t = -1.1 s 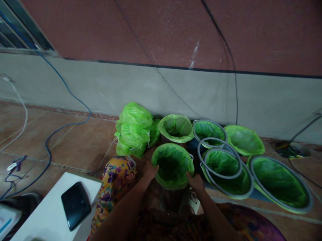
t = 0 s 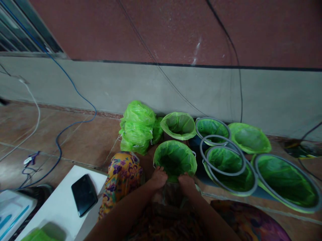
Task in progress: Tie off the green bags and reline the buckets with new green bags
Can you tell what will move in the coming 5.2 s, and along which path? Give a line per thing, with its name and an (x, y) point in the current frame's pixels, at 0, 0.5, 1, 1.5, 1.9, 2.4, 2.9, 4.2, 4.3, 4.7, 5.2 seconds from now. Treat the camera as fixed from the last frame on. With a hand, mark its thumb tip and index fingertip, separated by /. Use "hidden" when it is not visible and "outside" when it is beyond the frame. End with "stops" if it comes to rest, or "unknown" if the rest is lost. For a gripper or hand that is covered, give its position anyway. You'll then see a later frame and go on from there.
left hand: (164, 180)/(164, 181) (162, 172)/(166, 167) (171, 183)/(172, 183) (161, 175)/(161, 177) (163, 178)/(165, 175) (164, 182)/(164, 183) (158, 168)/(159, 171) (157, 172)/(158, 174) (157, 173)/(160, 174) (168, 189)/(168, 187) unknown
right hand: (181, 181)/(179, 184) (178, 183)/(173, 174) (186, 185)/(181, 182) (179, 186)/(174, 182) (184, 179)/(178, 174) (179, 185)/(175, 185) (177, 180)/(173, 172) (174, 189)/(167, 177) (176, 187)/(169, 174) (180, 187)/(176, 186) (175, 189)/(171, 184)

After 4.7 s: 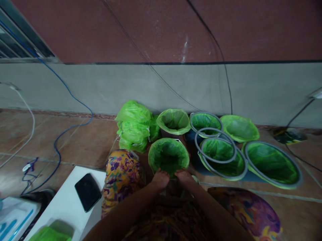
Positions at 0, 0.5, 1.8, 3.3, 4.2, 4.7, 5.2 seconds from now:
grey plastic bucket ring: (215, 145) (215, 145) (215, 145) (211, 138) (165, 160) stops
right hand: (178, 178)/(174, 178) (174, 180)/(170, 176) (176, 179)/(170, 171) (206, 152)/(204, 155) (182, 157)/(184, 161) (181, 152)/(182, 154) (182, 152)/(183, 153)

